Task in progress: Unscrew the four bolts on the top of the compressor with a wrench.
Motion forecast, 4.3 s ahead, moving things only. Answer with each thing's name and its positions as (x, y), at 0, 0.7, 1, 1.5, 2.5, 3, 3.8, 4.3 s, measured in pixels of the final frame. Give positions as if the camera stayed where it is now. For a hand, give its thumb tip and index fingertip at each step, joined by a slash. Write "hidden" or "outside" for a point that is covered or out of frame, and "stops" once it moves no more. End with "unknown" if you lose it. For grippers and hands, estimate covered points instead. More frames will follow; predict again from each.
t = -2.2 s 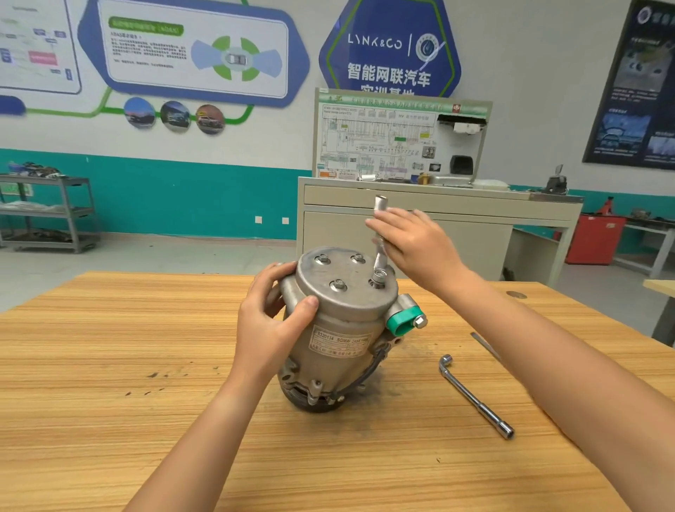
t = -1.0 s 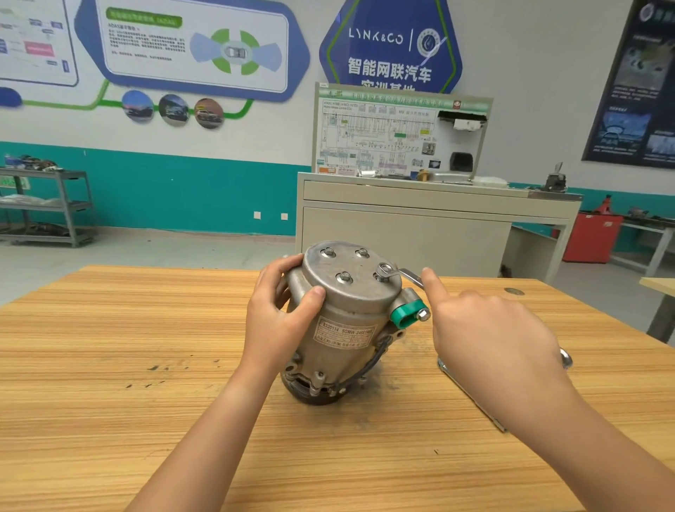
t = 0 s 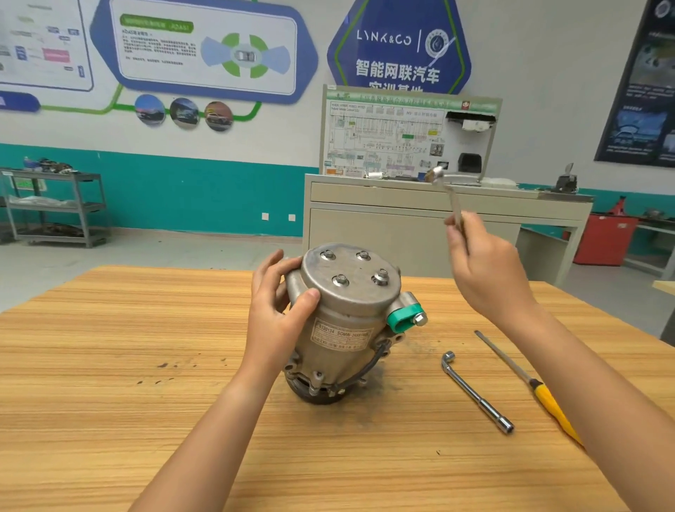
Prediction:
silver offset ring wrench: (458, 220) (458, 303) (458, 309) (452, 270) (452, 282) (464, 306) (439, 237) (445, 292)
left hand: (315, 291)/(310, 259) (319, 292)/(309, 261) (317, 293)/(307, 260) (323, 295)/(308, 261) (323, 296)/(310, 261) (319, 298)/(307, 263) (318, 298)/(306, 263) (328, 304)/(308, 267)
right hand: (446, 226)/(445, 227) (444, 296)/(418, 256) (441, 299)/(413, 251) (442, 273)/(437, 251) (442, 270)/(420, 237) (460, 316)/(444, 273) (432, 252)/(431, 226) (438, 286)/(416, 247)

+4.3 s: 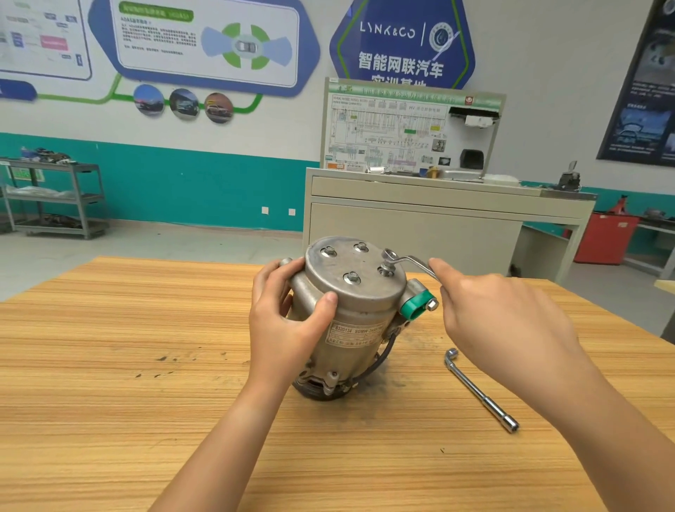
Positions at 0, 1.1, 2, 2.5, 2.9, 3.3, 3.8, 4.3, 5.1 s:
silver offset ring wrench: (454, 287) (471, 293) (444, 263) (469, 302) (462, 273) (390, 231) (462, 253) (467, 303) (368, 227)
left hand: (333, 298)/(313, 260) (331, 295)/(312, 257) (321, 299)/(303, 260) (331, 291)/(311, 258) (322, 288)/(309, 252) (327, 282)/(313, 248) (305, 289)/(300, 253) (319, 287)/(309, 252) (312, 284)/(307, 250)
right hand: (447, 281)/(425, 241) (456, 301)/(456, 273) (436, 272)/(424, 238) (455, 293)/(420, 237) (442, 265)/(453, 276) (386, 231)/(382, 210) (456, 262)/(430, 219) (450, 299)/(414, 236) (368, 226)/(359, 207)

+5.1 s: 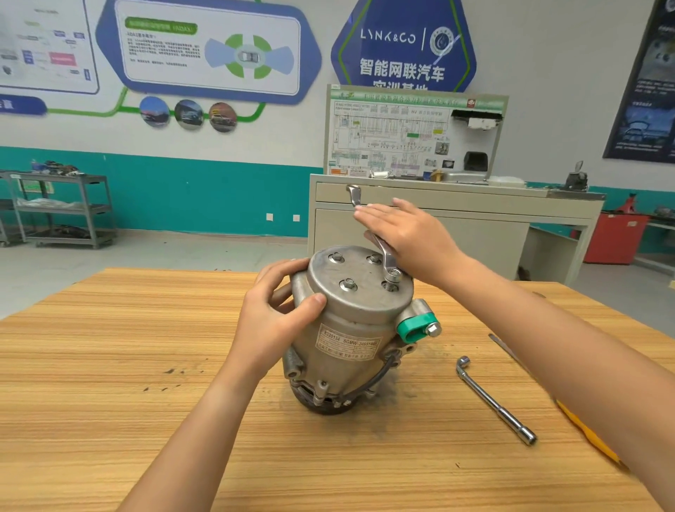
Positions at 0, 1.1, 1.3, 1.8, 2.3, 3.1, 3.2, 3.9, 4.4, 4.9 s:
silver offset ring wrench: (376, 234) (481, 312) (459, 270) (379, 232) (405, 236) (378, 227) (375, 227) (366, 229) (428, 217) (454, 311)
gray metal compressor: (348, 328) (349, 332) (349, 330) (349, 329) (335, 332) (335, 332) (335, 332) (335, 332) (345, 330) (354, 334)
short steel hex bolt: (391, 280) (393, 280) (395, 279) (393, 281) (393, 281) (173, 330) (154, 368) (187, 375) stops
left hand: (320, 295)/(315, 260) (326, 297)/(314, 263) (325, 297)/(315, 261) (321, 290)/(317, 257) (383, 254)/(392, 246) (178, 333)/(184, 313) (154, 375)/(168, 362) (272, 267)/(255, 241) (320, 301)/(299, 254) (366, 322)/(307, 273)
right hand: (375, 234)/(365, 214) (454, 314)/(460, 285) (442, 261)/(444, 250) (384, 234)/(375, 224) (390, 225)/(385, 223) (369, 234)/(360, 236) (367, 233)/(357, 236) (358, 232)/(349, 237) (411, 207)/(400, 207) (423, 301)/(387, 250)

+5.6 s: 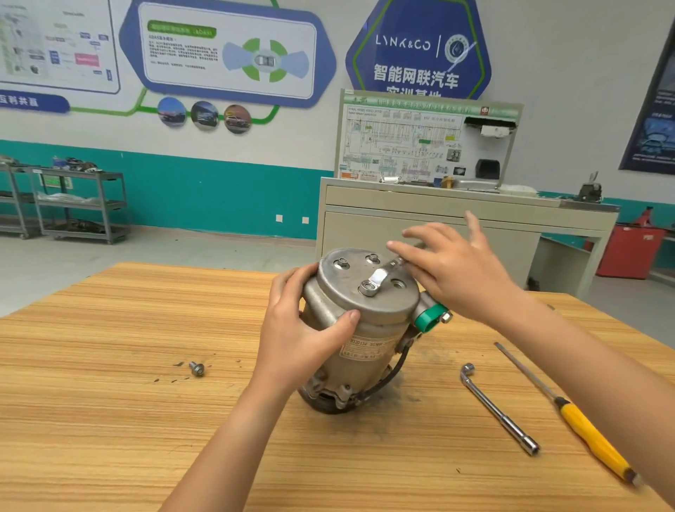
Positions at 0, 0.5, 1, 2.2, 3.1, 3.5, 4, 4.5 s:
silver offset ring wrench: (406, 257) (378, 204) (436, 319) (396, 247) (461, 303) (471, 326) (425, 256) (454, 200)
gray metal compressor: (356, 329) (342, 329) (351, 332) (360, 327) (370, 325) (362, 324) (364, 323) (351, 327)
short steel hex bolt: (367, 287) (359, 292) (359, 292) (382, 292) (392, 286) (390, 284) (391, 284) (380, 284)
left hand: (359, 317)/(327, 261) (345, 320)/(316, 262) (362, 322)/(319, 266) (394, 330)/(320, 275) (365, 319)/(333, 281) (358, 318)/(342, 273) (361, 319)/(345, 274) (350, 322)/(334, 279)
right hand: (404, 263)/(387, 238) (380, 200)/(383, 200) (442, 320)/(408, 266) (404, 238)/(400, 232) (447, 299)/(427, 264) (447, 323)/(410, 260) (449, 267)/(430, 247) (446, 210)/(440, 205)

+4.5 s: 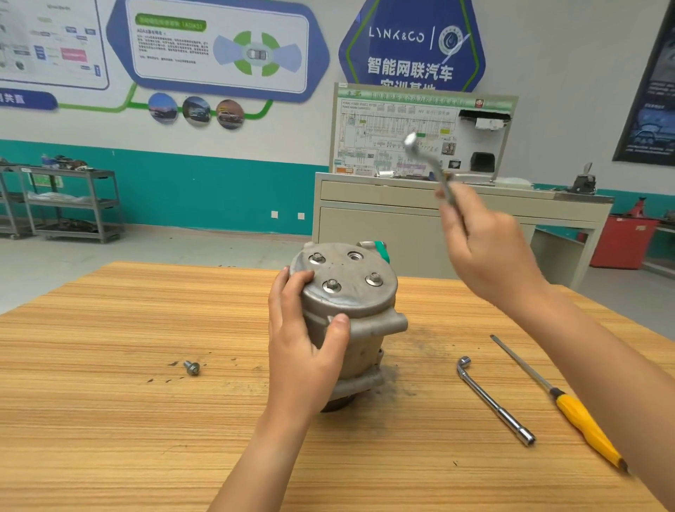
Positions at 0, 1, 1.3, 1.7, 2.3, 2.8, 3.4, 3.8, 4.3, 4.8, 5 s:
silver offset ring wrench: (447, 192) (459, 279) (367, 236) (436, 261) (448, 293) (457, 294) (445, 192) (464, 301) (461, 315) (431, 254) (384, 236)
short steel hex bolt: (373, 279) (389, 279) (380, 280) (377, 280) (377, 280) (374, 278) (382, 280) (382, 280) (381, 279) (388, 280) (391, 275)
left hand: (344, 318)/(327, 274) (349, 313)/(340, 268) (341, 313)/(332, 270) (346, 316)/(334, 272) (346, 317)/(330, 273) (338, 317)/(325, 272) (347, 316)/(336, 274) (356, 316)/(340, 269) (353, 317)/(335, 270) (353, 317)/(339, 270) (358, 309)/(338, 261)
right hand: (439, 203)/(433, 197) (451, 275)/(448, 260) (370, 232)/(361, 219) (427, 263)/(415, 244) (441, 280)/(422, 264) (452, 301)/(448, 281) (428, 199)/(430, 183) (455, 294)/(423, 252) (465, 316)/(417, 253) (431, 255)/(426, 237) (376, 226)/(364, 207)

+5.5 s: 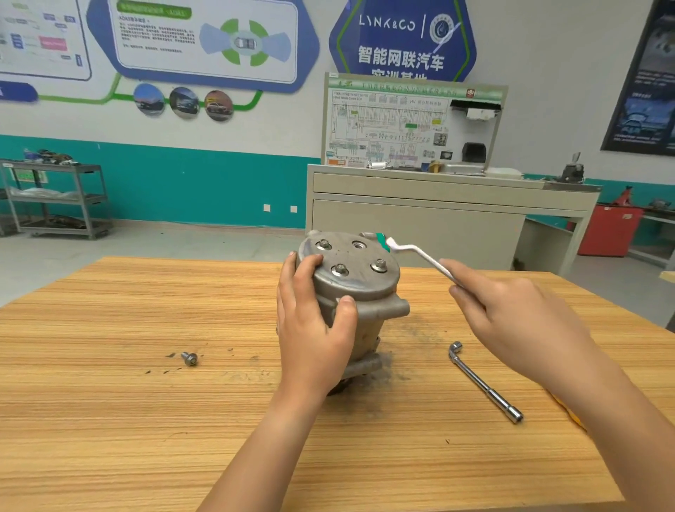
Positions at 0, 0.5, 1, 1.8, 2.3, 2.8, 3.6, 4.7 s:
silver offset ring wrench: (454, 279) (454, 283) (464, 299) (460, 283) (459, 285) (458, 280) (376, 226) (448, 286)
left hand: (345, 298)/(325, 253) (348, 298)/(324, 255) (357, 298)/(329, 252) (366, 298)/(333, 252) (352, 300)/(321, 256) (358, 300)/(325, 255) (353, 295)/(339, 256) (351, 300)/(326, 254)
right hand: (449, 282)/(429, 250) (470, 283)/(424, 233) (456, 296)/(413, 236) (469, 279)/(428, 253) (467, 288)/(413, 231) (425, 271)/(404, 234) (377, 223)/(366, 208) (464, 284)/(424, 240)

